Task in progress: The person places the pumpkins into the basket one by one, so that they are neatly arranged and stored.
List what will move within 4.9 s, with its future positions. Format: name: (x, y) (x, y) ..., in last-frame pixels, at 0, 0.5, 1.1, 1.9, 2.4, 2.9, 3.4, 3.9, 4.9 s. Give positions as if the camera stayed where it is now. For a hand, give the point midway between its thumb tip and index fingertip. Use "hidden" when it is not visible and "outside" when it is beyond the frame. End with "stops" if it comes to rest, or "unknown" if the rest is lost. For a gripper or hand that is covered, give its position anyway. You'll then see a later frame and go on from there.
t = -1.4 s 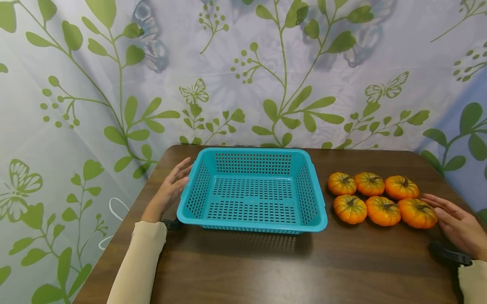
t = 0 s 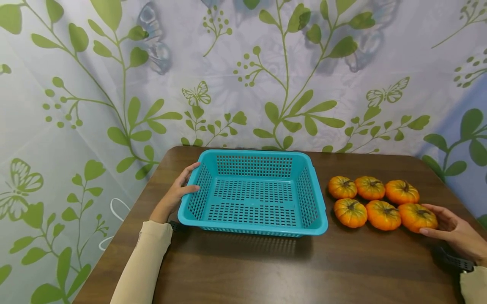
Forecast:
small orange pumpkin: (417, 218) (419, 217) (423, 211) (415, 199) (402, 192) (382, 188) (366, 187) (354, 182) (326, 173)
right hand: (425, 217) (427, 216) (432, 210) (425, 197) (410, 189) (390, 188) (374, 187) (363, 182) (334, 171)

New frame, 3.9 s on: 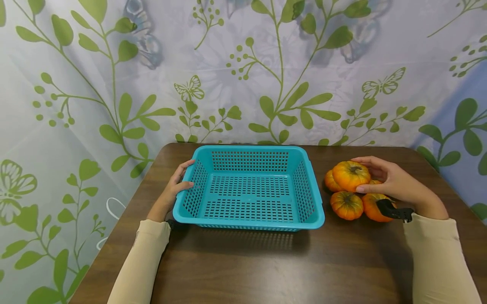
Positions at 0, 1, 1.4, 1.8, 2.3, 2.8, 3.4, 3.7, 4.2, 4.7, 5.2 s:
small orange pumpkin: (351, 176) (323, 167) (312, 164) (299, 161) (285, 163) (268, 162) (251, 169) (245, 171) (239, 176) (232, 179) (224, 177)
right hand: (359, 175) (330, 165) (320, 162) (307, 159) (293, 160) (276, 160) (256, 166) (250, 169) (243, 173) (237, 177) (232, 175)

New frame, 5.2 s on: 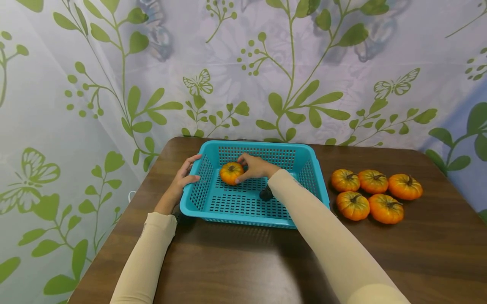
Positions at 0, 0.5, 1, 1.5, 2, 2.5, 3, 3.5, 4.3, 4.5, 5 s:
right hand: (239, 171) (231, 170) (232, 168) (235, 164) (235, 164) (243, 157) (258, 149) (275, 149) (313, 154) (321, 157) (337, 165)

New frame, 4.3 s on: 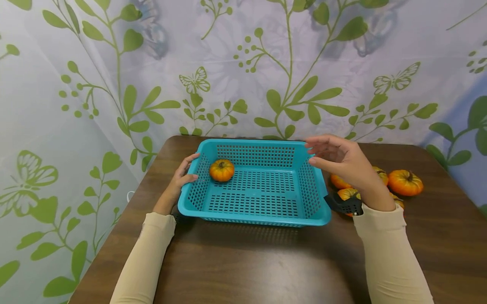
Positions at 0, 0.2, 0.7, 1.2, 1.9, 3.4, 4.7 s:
right hand: (312, 152) (320, 155) (337, 163) (350, 176) (377, 184) (392, 202) (397, 193)

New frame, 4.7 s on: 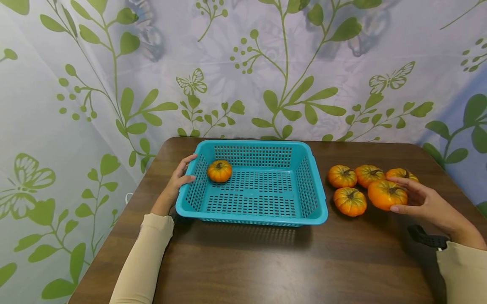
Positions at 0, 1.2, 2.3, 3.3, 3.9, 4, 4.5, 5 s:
small orange pumpkin: (387, 195) (361, 176) (334, 171) (308, 170) (291, 168) (287, 168) (273, 163) (262, 163)
right hand: (393, 192) (369, 173) (340, 166) (314, 168) (296, 165) (292, 165) (277, 161) (266, 160)

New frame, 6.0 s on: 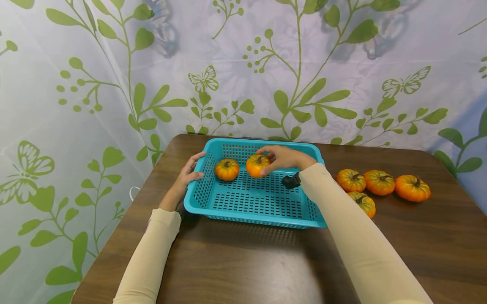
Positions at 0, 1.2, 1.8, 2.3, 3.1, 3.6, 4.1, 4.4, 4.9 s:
right hand: (262, 163) (255, 169) (255, 169) (257, 167) (264, 160) (268, 153) (277, 152) (284, 152) (299, 156)

